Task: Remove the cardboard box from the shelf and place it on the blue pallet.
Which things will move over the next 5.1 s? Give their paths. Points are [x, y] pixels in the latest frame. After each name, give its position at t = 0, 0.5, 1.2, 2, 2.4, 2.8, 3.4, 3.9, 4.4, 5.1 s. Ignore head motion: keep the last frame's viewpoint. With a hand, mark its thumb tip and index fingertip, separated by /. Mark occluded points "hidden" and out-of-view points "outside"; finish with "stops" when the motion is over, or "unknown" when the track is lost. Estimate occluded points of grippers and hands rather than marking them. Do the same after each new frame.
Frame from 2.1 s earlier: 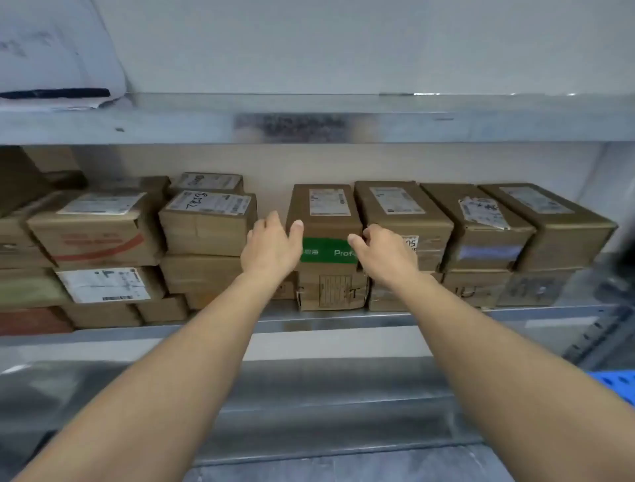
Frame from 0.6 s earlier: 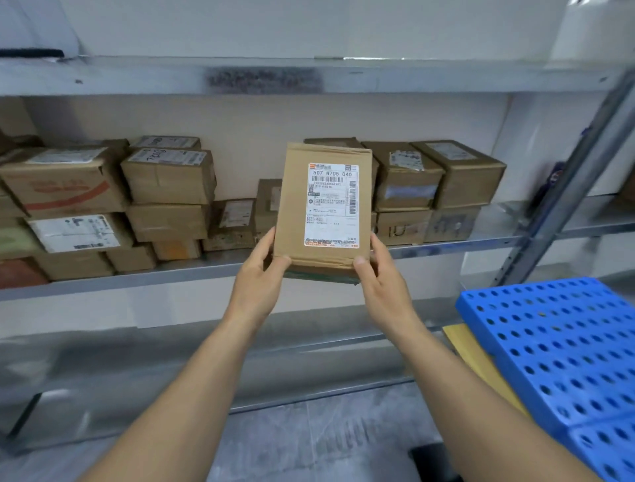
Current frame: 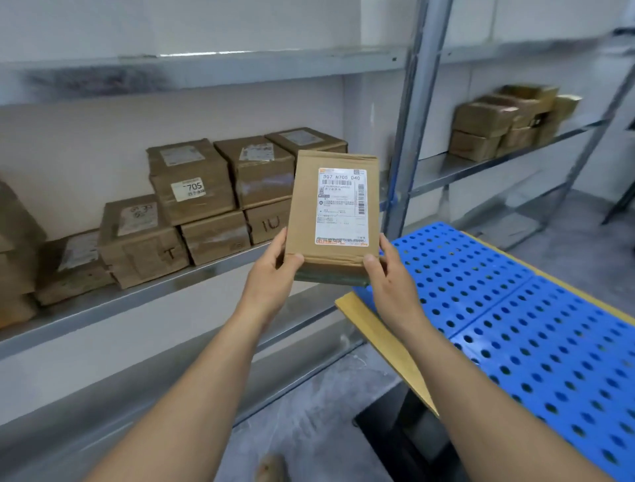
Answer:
cardboard box with green band: [334, 214] [426, 207] [420, 218] [431, 216] [432, 215] [422, 216] stops
cardboard box with 705 sticker: [190, 179] [190, 179] [190, 179] [190, 179] [190, 179] [190, 179] [190, 179] [190, 179] [190, 179] [169, 174]
left hand: [298, 253]/[293, 220] [393, 224]/[394, 206] [399, 230]/[402, 215] [396, 236]/[411, 223] [399, 237]/[412, 223] [378, 234]/[375, 216] [295, 242]/[273, 219] [198, 219]/[156, 197] [162, 182]/[130, 174] [137, 179]/[124, 176]
right hand: [368, 251]/[369, 225] [446, 237]/[460, 225] [428, 235]/[446, 239] [418, 253]/[440, 246] [420, 252]/[441, 246] [425, 250]/[441, 247] [315, 269]/[329, 248] [226, 223]/[241, 199] [198, 173]/[220, 157] [194, 173]/[196, 172]

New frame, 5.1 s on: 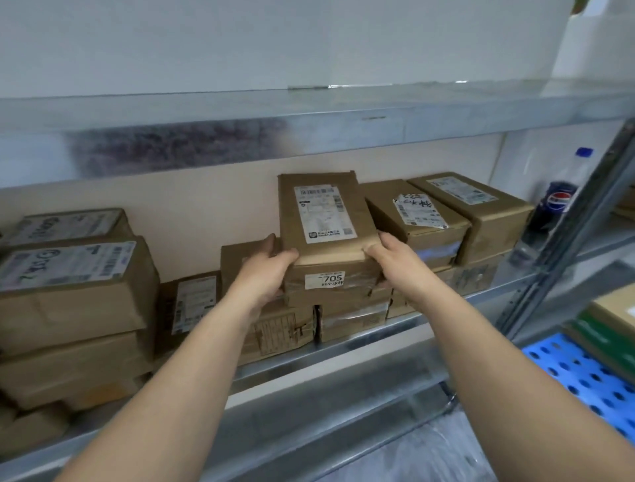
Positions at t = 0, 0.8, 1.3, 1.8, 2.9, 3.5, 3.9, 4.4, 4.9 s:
cardboard box with 705 sticker: [325, 234] [553, 335] outside [606, 378] [584, 361] [586, 359] [586, 358] [601, 346] [601, 346]
left hand: [300, 245]/[271, 230] [476, 408]/[476, 347] [623, 449]/[603, 376] [537, 385]/[544, 335] [503, 366]/[519, 352] [504, 362]/[519, 353] [497, 362]/[520, 346] [503, 300]/[505, 278] [478, 291]/[463, 260]
right hand: [367, 243]/[360, 235] [598, 444]/[627, 388] outside outside [559, 422]/[580, 413] [567, 423]/[583, 424] [573, 429]/[587, 411] [606, 327]/[611, 315] [514, 296]/[506, 288]

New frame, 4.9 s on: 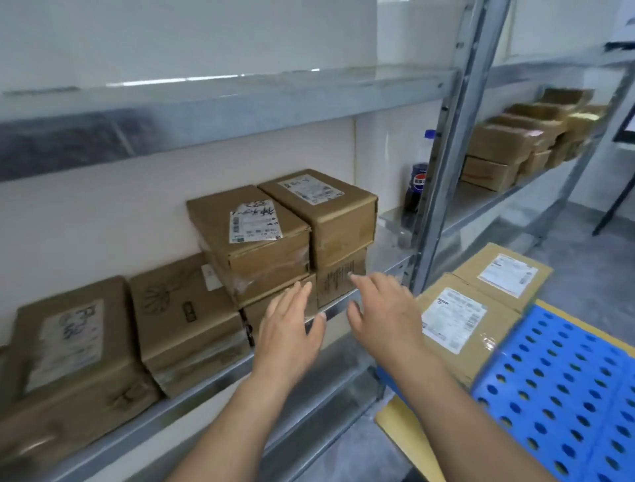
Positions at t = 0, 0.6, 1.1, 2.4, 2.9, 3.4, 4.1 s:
cardboard box with crooked label and shiny tape: [253, 238] [253, 238] [247, 235] [299, 254] [541, 298] outside [605, 397]
left hand: [320, 304]/[306, 271] [237, 280]/[203, 253] [210, 231]/[211, 232] [251, 331]/[231, 274] [500, 381]/[485, 312] [616, 440]/[590, 383] [568, 343]/[568, 311]
right hand: [354, 302]/[353, 292] [296, 248]/[313, 224] [283, 218]/[305, 214] [324, 334]/[359, 272] [597, 416]/outside outside [632, 431]/outside

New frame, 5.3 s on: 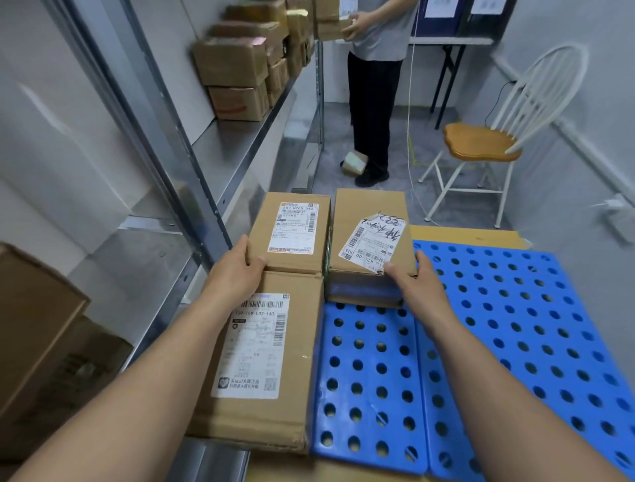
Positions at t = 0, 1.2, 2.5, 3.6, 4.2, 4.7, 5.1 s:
cardboard box with handwritten 516-K20 label: [30, 328] [30, 328] outside [68, 408] [501, 406] [433, 448] [402, 410]
left hand: [260, 253]/[254, 245] outside outside outside outside/[400, 453] outside/[377, 440] [188, 464]/[185, 411]
right hand: [388, 260]/[413, 247] outside outside/[2, 229] outside/[252, 327] outside/[570, 421] outside/[483, 448] [434, 473]/[458, 421]

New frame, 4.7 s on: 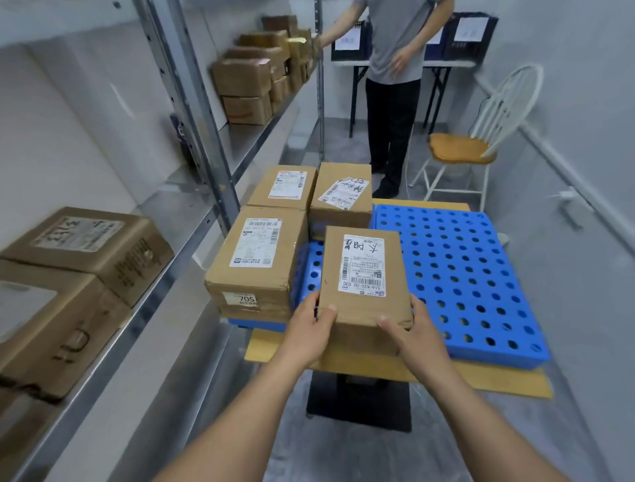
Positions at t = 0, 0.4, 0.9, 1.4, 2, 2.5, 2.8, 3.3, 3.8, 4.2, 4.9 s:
cardboard box with handwritten 516-K20 label: [364, 283] [350, 271] [340, 262] [338, 259] [348, 260] stops
left hand: [334, 302]/[332, 285] [223, 257]/[220, 241] [229, 267]/[218, 249] [224, 259]/[204, 240] [220, 325]/[180, 295] outside outside unknown
right hand: [377, 313]/[397, 289] [364, 297]/[385, 279] [347, 282]/[367, 267] [344, 273]/[368, 255] [266, 327]/[266, 291] outside/[83, 447] outside outside outside outside outside

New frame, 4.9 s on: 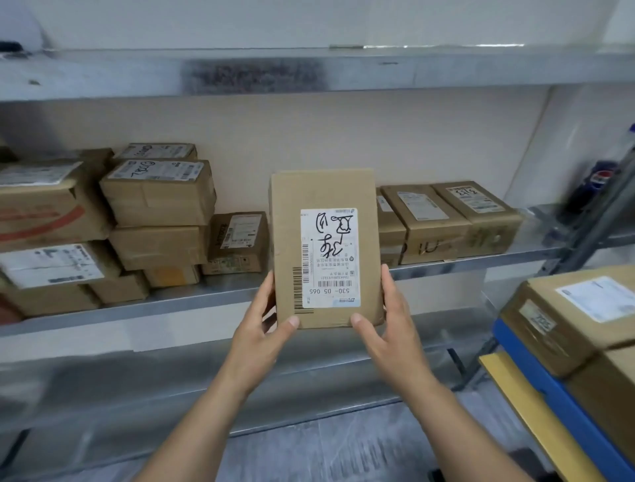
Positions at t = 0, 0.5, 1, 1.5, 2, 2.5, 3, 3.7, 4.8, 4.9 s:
cardboard box with handwritten 530 label: [326, 248] [517, 254] outside outside outside outside outside outside hidden hidden
left hand: [296, 318]/[276, 266] [458, 329]/[452, 264] outside outside outside outside outside outside [396, 232]/[371, 201] [381, 231]/[356, 201]
right hand: [351, 313]/[382, 260] [542, 358]/[624, 312] outside outside outside outside outside outside [411, 253]/[426, 224] [399, 249]/[412, 221]

